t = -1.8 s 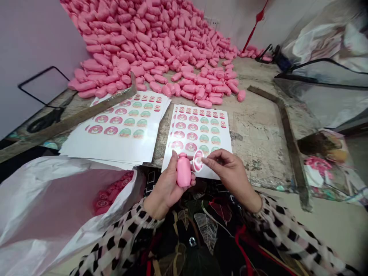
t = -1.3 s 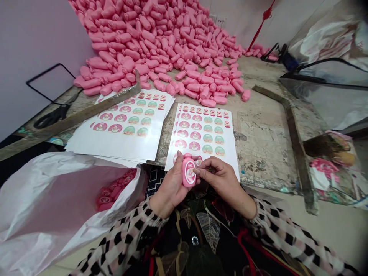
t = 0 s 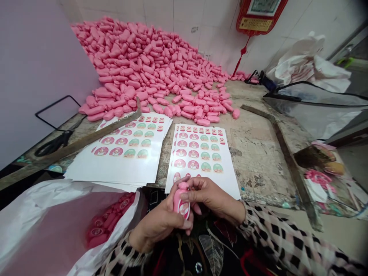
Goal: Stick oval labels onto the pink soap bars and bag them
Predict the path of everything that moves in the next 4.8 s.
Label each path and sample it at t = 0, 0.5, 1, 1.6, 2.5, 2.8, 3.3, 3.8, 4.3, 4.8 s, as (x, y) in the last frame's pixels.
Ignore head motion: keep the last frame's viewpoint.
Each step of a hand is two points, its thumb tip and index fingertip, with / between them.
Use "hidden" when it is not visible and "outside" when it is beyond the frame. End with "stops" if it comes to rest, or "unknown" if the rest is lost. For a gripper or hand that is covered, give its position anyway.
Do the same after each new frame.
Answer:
pink soap bar: (202, 122) (202, 122) (198, 119) (190, 204) (204, 204) stops
right hand: (184, 197)/(181, 197) (191, 125)/(192, 126) (204, 124)/(203, 120) (195, 205)/(188, 196) (210, 176)/(210, 177) (210, 175)/(211, 177) (211, 175)/(210, 176) (211, 177)/(210, 179) (206, 177)/(210, 179) (210, 172)/(211, 175)

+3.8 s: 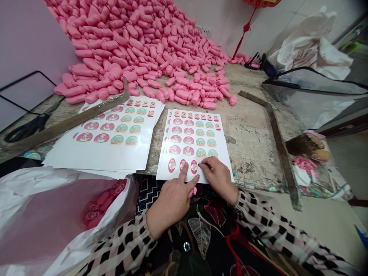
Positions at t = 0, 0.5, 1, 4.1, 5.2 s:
pink soap bar: (209, 105) (209, 105) (209, 105) (199, 112) (203, 180)
left hand: (191, 191)/(198, 177) (193, 189)/(201, 173) (192, 190)/(200, 174) (121, 197)/(119, 178) (215, 192)/(214, 181)
right hand: (203, 164)/(202, 166) (197, 164)/(202, 166) (202, 159)/(203, 162) (201, 115)/(199, 113) (217, 159)/(215, 159)

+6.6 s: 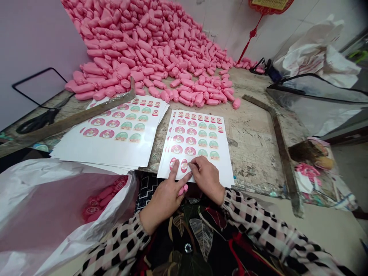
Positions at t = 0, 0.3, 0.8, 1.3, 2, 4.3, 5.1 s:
pink soap bar: (183, 189) (183, 190) (167, 188) (168, 184) (170, 186) hidden hidden
pink soap bar: hidden hidden hidden hidden hidden (192, 108) (170, 186)
oval pink label: (184, 166) (184, 165) (189, 162) (171, 186) (173, 189) hidden hidden
left hand: (183, 188)/(192, 172) (183, 188)/(192, 171) (179, 188)/(178, 172) (159, 162)/(172, 167) (179, 176)/(181, 171) (102, 193)/(108, 183) (173, 188)/(176, 172)
right hand: (192, 163)/(192, 166) (188, 163)/(191, 167) (194, 160)/(197, 163) (179, 183)/(182, 183) (180, 182)/(181, 183) (196, 112)/(197, 107) (183, 161)/(183, 162)

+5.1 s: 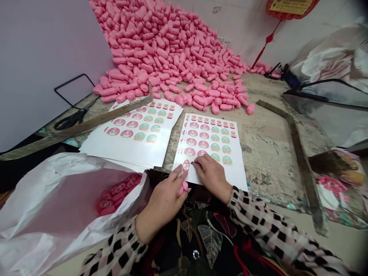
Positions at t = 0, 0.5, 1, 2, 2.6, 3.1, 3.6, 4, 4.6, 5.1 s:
pink soap bar: (183, 187) (186, 190) (185, 189) (185, 191) (163, 193) (173, 191) (173, 191) (174, 191) (179, 199) (184, 192)
oval pink label: (186, 166) (186, 166) (186, 166) (185, 168) (189, 173) (177, 191) (176, 191) (177, 192) (181, 203) (186, 197)
left hand: (186, 189)/(189, 174) (186, 190)/(191, 176) (186, 188)/(193, 172) (183, 190)/(192, 174) (167, 179)/(172, 169) (165, 166)/(184, 169) (164, 167)/(184, 168) (167, 169)/(185, 168) (174, 172)/(183, 167) (193, 205)/(191, 176)
right hand: (196, 164)/(195, 164) (195, 163)/(195, 166) (192, 164)/(193, 167) (190, 166)/(193, 170) (193, 170)/(198, 173) (183, 189)/(187, 189) (181, 189)/(186, 188) (181, 188)/(185, 187) (180, 190)/(182, 187) (187, 185)/(188, 183)

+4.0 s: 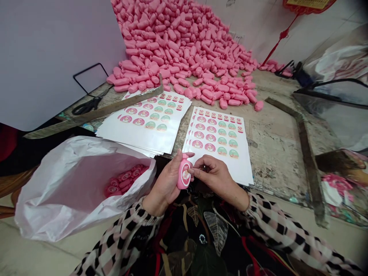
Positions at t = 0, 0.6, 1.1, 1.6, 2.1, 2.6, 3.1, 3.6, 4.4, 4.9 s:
pink soap bar: (183, 173) (188, 180) (193, 174) (192, 175) (188, 175) (110, 182) hidden hidden hidden hidden
oval pink label: (186, 175) (189, 184) (195, 178) (194, 177) (186, 173) hidden hidden hidden hidden hidden
partly used sticker sheet: (217, 140) (217, 140) (217, 140) (217, 140) (217, 140) (215, 141) (213, 146) (213, 145) (173, 127) (144, 115)
left hand: (179, 152)/(194, 154) (185, 156)/(191, 155) (202, 185)/(200, 162) (201, 189)/(198, 162) (194, 177)/(195, 171) (113, 182)/(87, 164) (182, 181)/(181, 179) (219, 168)/(214, 169) unknown
right hand: (191, 171)/(193, 171) (191, 171)/(191, 170) (197, 166)/(197, 167) (197, 176)/(193, 168) (207, 175)/(203, 172) (221, 169)/(219, 159) (219, 183)/(214, 168) (221, 184)/(210, 176) (223, 192)/(215, 180) (221, 187)/(213, 178)

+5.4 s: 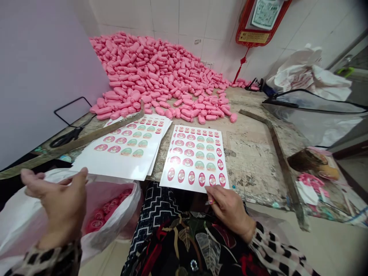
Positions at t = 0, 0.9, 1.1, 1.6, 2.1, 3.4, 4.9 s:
stack of sticker sheets: (194, 156) (195, 157) (193, 156) (193, 157) (191, 159) (186, 162) (189, 165)
right hand: (212, 195)/(206, 188) (224, 182)/(222, 172) (221, 183)/(218, 175) (221, 183)/(218, 175) (220, 185)/(217, 177) (285, 204)/(282, 195) unknown

